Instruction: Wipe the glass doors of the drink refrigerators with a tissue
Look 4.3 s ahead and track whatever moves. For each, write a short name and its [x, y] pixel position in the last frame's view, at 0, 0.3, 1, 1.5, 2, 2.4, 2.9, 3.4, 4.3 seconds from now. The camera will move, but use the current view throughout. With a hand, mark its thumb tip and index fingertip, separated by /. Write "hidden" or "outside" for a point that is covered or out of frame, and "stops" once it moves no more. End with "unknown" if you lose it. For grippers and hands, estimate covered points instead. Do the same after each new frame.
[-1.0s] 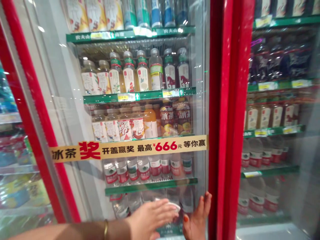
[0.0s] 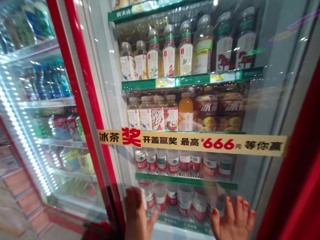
white tissue: [169, 190] [173, 197] [180, 211] [182, 184] [267, 229] [185, 196] [215, 196] [248, 214] [257, 227]
right hand: [214, 206]/[229, 200] [216, 204]/[229, 200] [216, 205]/[229, 200] [213, 217]/[221, 201] [255, 235]/[268, 212] [177, 203]/[194, 192] [192, 200]/[217, 194] [216, 206]/[249, 213] [216, 203]/[251, 211]

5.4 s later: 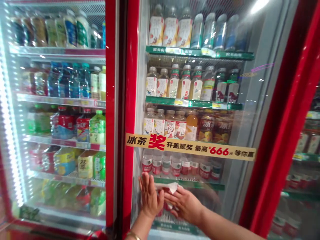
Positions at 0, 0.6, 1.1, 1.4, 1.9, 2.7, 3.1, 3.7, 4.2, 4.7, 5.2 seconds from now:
white tissue: [170, 192] [191, 179] [198, 158] [189, 144] [184, 120] [267, 100] [273, 84] [232, 109] [174, 111] [157, 69] [260, 99]
left hand: [159, 189]/[151, 179] [147, 198]/[143, 186] [161, 174]/[161, 163] [161, 174]/[161, 164] [161, 175]/[161, 164] [167, 127]/[166, 109] [166, 127]/[164, 109] [165, 126]/[161, 109] [165, 127]/[156, 109] [168, 132]/[160, 113] [169, 131]/[164, 112]
right hand: [164, 207]/[157, 188] [180, 193]/[181, 176] [188, 165]/[197, 150] [180, 161]/[187, 144] [176, 131]/[185, 112] [231, 109]/[250, 92] [237, 102]/[253, 82] [218, 123]/[229, 103] [171, 119]/[158, 107] [152, 85]/[145, 72] [222, 113]/[235, 95]

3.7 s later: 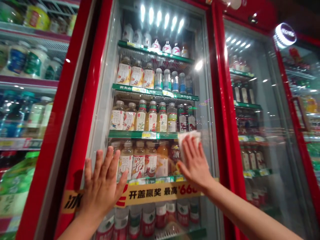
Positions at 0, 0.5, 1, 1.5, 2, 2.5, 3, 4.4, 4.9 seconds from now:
white tissue: [190, 143] [136, 151] [118, 108] [206, 135] [215, 202] [214, 195] [215, 194] outside outside
left hand: [125, 171]/[117, 154] [125, 173]/[111, 154] [128, 180]/[115, 158] [129, 177]/[122, 156] [127, 174]/[122, 154] outside/[115, 221] [117, 239]/[115, 221] outside/[112, 223] outside/[115, 223]
right hand: [181, 157]/[186, 138] [132, 161]/[117, 149] [111, 123]/[103, 110] [183, 148]/[190, 131] [190, 217]/[201, 200] [190, 208]/[203, 192] [194, 207]/[204, 191] outside outside

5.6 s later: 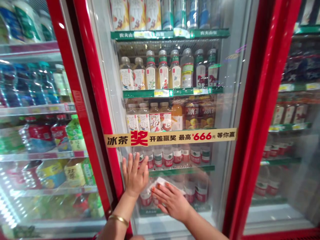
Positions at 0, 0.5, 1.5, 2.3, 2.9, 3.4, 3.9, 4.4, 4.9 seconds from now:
white tissue: [162, 188] [152, 140] [169, 192] [211, 171] [220, 191] [193, 132] [140, 148] [165, 168] [197, 162]
left hand: [144, 167]/[146, 159] [147, 178]/[129, 169] [148, 179]/[144, 170] [149, 181]/[143, 171] [150, 182]/[145, 171] [148, 181]/[145, 170] [134, 203]/[124, 188] [114, 229]/[108, 212] [149, 176]/[144, 165]
right hand: [159, 203]/[153, 192] [146, 156]/[142, 142] [164, 203]/[160, 192] [191, 178]/[205, 169] [199, 189]/[215, 186] [177, 154]/[178, 139] [134, 173]/[126, 158] [169, 182]/[160, 173] [193, 175]/[189, 164]

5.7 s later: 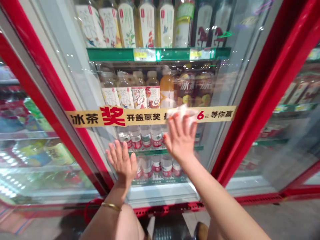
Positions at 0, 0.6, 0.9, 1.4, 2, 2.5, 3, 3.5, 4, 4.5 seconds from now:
white tissue: [181, 116] [166, 211] outside outside [99, 121] [119, 123] [142, 145] [142, 127] [151, 85] [169, 73]
left hand: [134, 154]/[125, 144] [153, 209]/[155, 193] [153, 235]/[154, 217] [117, 220]/[143, 212] [105, 129]/[88, 110] [141, 143]/[115, 114] [146, 163]/[151, 134] [151, 145]/[159, 116] [167, 120]/[168, 76] [187, 114]/[187, 62]
right hand: [167, 135]/[172, 120] [166, 205]/[166, 180] [167, 230]/[159, 207] outside [194, 134]/[202, 117] [186, 132]/[193, 117] [184, 133]/[193, 117] [186, 136]/[194, 120] [194, 137]/[202, 123] [197, 136]/[204, 124]

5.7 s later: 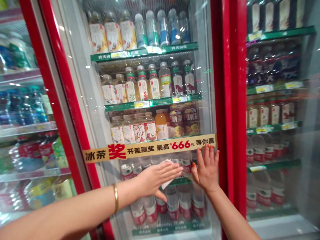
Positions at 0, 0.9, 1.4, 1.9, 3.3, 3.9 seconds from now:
white tissue: [170, 173] [124, 175] [115, 196] hidden [139, 190] [187, 162]
left hand: [172, 205]/[181, 174] [145, 180]/[125, 169] [135, 196]/[112, 196] unknown
right hand: [193, 163]/[199, 151] [190, 164]/[194, 152] [191, 165]/[194, 152] [190, 166]/[193, 153] [191, 165]/[193, 153] [193, 181]/[194, 162]

